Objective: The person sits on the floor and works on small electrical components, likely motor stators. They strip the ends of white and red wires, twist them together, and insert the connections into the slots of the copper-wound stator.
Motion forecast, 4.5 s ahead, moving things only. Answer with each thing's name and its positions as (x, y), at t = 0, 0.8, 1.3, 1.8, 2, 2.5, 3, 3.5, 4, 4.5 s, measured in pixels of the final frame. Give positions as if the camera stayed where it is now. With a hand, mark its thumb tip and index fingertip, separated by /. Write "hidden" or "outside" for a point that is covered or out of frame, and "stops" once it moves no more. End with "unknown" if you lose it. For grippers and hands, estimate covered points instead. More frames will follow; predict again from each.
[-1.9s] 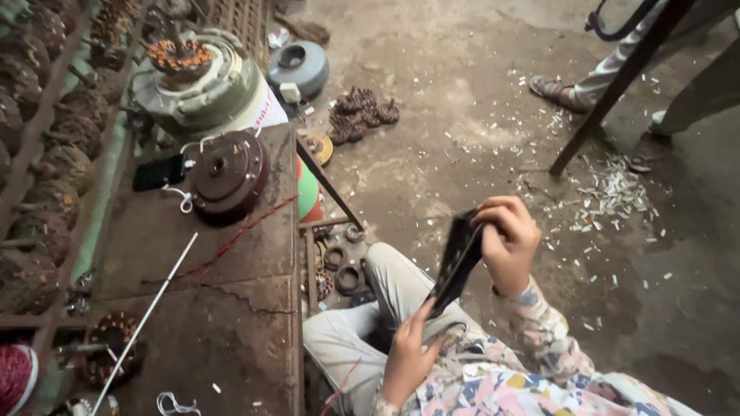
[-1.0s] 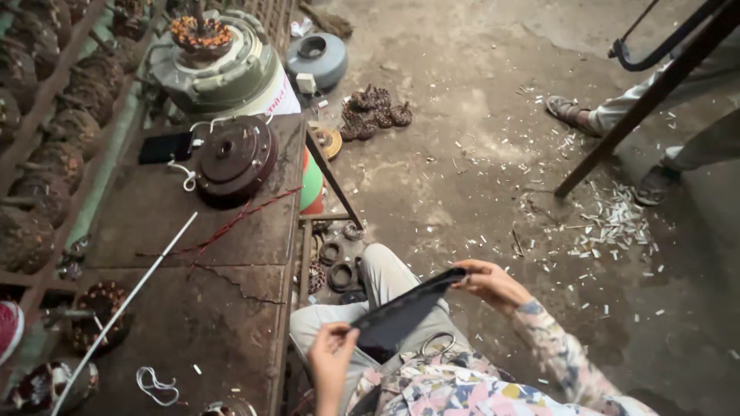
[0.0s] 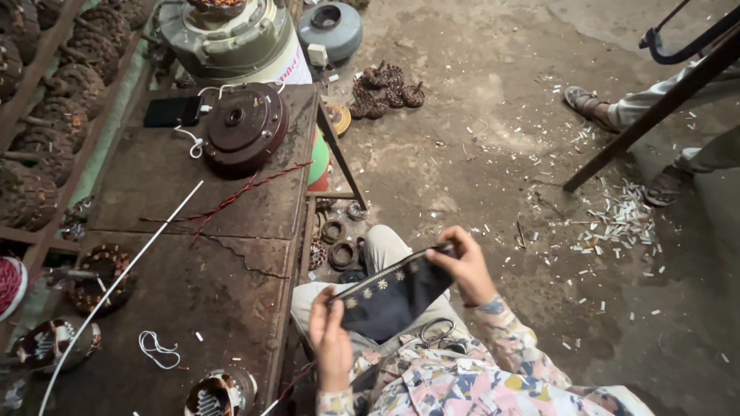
black embroidered cloth: (391, 298) (361, 311) (308, 208) hidden hidden hidden hidden (246, 184) stops
left hand: (338, 300)/(334, 283) (353, 299)/(337, 280) (371, 349)/(352, 321) outside outside (206, 408)/outside outside outside unknown
right hand: (428, 253)/(437, 242) (363, 297)/(347, 263) (302, 210)/(298, 203) (294, 201)/(279, 182) (346, 246)/(334, 236) (412, 292)/(412, 290) (323, 261)/(322, 250) (206, 227)/(199, 211) (192, 192)/(184, 179) (318, 276)/(316, 272)

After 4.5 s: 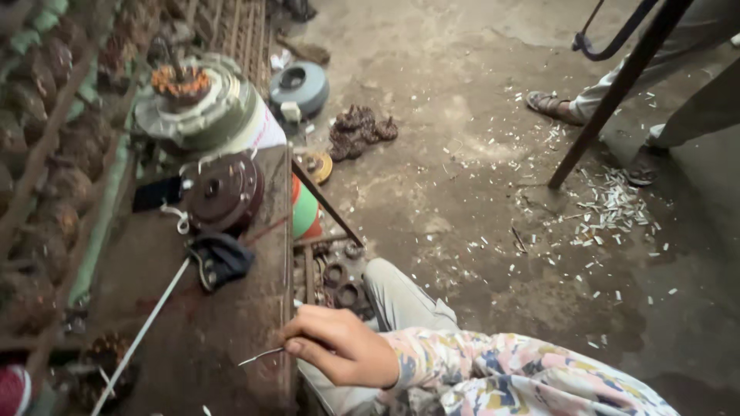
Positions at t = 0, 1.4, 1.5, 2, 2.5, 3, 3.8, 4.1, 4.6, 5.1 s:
short white insulating sleeve: hidden (290, 347) (295, 346) (298, 345) (297, 344) (322, 332) (324, 336) (338, 341) (358, 352) hidden
short thin wire piece: (261, 356) (345, 349) (348, 348) (357, 339) (358, 339) (361, 333) (368, 320) (369, 325) hidden hidden
right hand: (294, 345)/(292, 340) (357, 355)/(353, 347) (361, 353)/(357, 345) (370, 339)/(367, 335) (372, 342)/(370, 338) (366, 341)/(370, 326) (374, 319)/(381, 294) (376, 330)/(384, 303) (405, 325)/(406, 302) (447, 382)/(436, 366)

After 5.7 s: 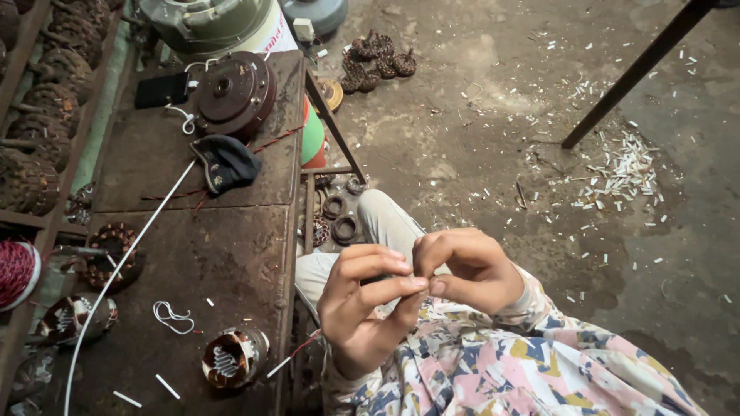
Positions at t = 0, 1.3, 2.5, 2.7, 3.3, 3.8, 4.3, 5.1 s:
short thin wire piece: (425, 281) (402, 254) (408, 253) (409, 252) (409, 251) (408, 252) stops
left hand: (427, 284)/(415, 277) (401, 257)/(388, 247) (407, 257)/(396, 247) (407, 258)/(393, 247) (408, 256)/(393, 248) (407, 257)/(394, 246) (404, 252)/(395, 243) (401, 248)/(390, 239)
right hand: (432, 285)/(430, 279) (412, 255)/(408, 253) (420, 254)/(416, 253) (419, 255)/(417, 250) (422, 252)/(418, 253) (421, 253)/(418, 253) (418, 253)/(414, 252) (416, 244)/(415, 253)

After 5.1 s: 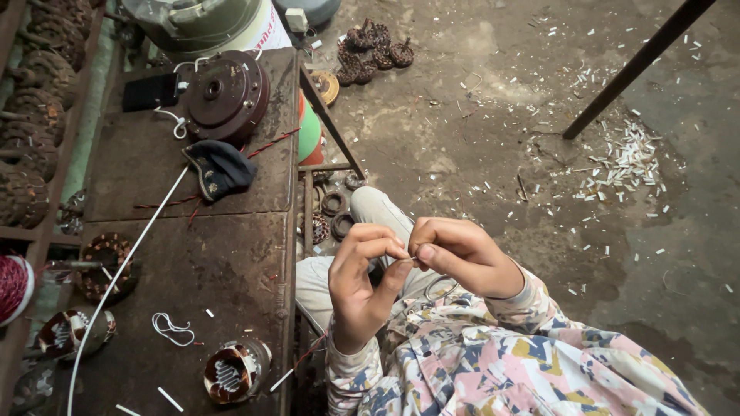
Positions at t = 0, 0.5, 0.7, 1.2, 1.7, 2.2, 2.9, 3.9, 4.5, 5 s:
short thin wire piece: (412, 259) (414, 251) (416, 253) (415, 256) (411, 258) (406, 254) (398, 262) (396, 266) (394, 268) (366, 312)
left hand: (410, 258)/(398, 250) (410, 253)/(402, 246) (413, 254)/(405, 247) (413, 254)/(403, 248) (407, 253)/(399, 248) (405, 248)/(397, 245) (396, 258)/(388, 257) (393, 263)/(384, 257) (384, 264)/(379, 262) outside/(275, 412)
right hand: (424, 252)/(423, 261) (421, 259)/(419, 250) (426, 251)/(420, 255) (425, 256)/(422, 257) (421, 255)/(417, 257) (416, 255)/(411, 254) (410, 264)/(407, 263) (407, 267)/(403, 267) (407, 264)/(410, 279) (379, 310)/(376, 307)

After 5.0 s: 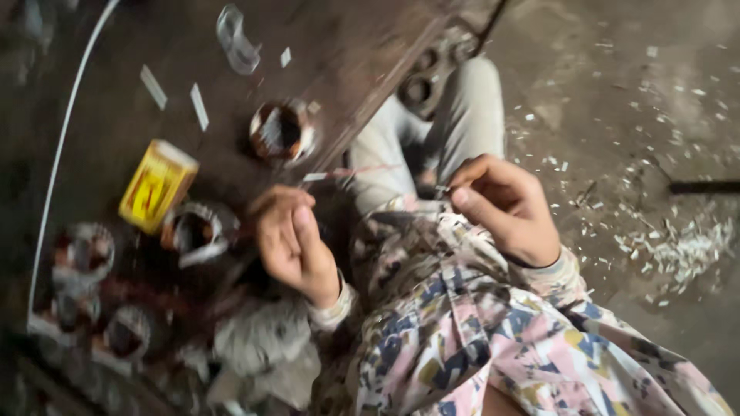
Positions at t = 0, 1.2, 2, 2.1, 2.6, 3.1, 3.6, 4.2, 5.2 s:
short thin wire piece: (442, 188) (367, 184) (349, 208) (347, 212) (342, 217) (339, 216) (339, 216) (334, 216) (333, 219)
left hand: (304, 209)/(302, 202) (332, 179)/(322, 177) (340, 228)/(329, 227) (342, 229)/(331, 229) (342, 232)/(329, 228) (339, 230)/(326, 226) (340, 232)/(333, 228) (331, 223)/(322, 217) (344, 226)/(338, 221)
right hand: (457, 197)/(455, 193) (379, 187)/(376, 182) (367, 205)/(360, 196) (366, 209)/(361, 200) (356, 219)/(358, 211) (354, 218)/(355, 212) (355, 217)/(355, 211) (347, 219)/(345, 210) (336, 217)/(333, 212)

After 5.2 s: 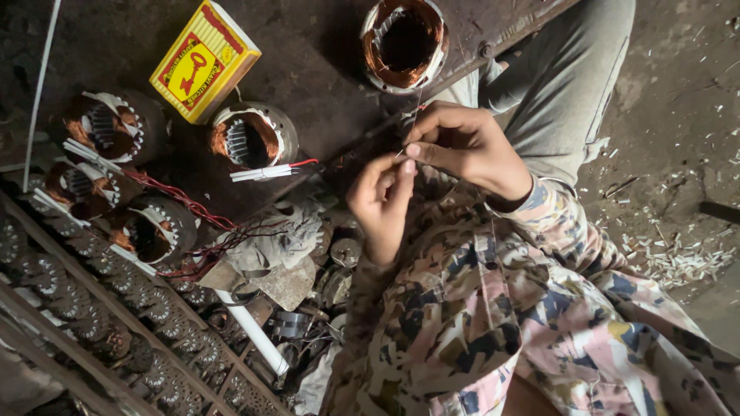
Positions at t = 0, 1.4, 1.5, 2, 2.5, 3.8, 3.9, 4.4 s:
short thin wire piece: (400, 153) (363, 120) (360, 120) (364, 111) stops
left hand: (406, 163)/(400, 155) (370, 130)/(366, 123) (368, 133)/(364, 126) (353, 95)/(348, 86) (368, 114)/(360, 106) stops
right hand: (411, 154)/(408, 147) (376, 125)/(369, 118) stops

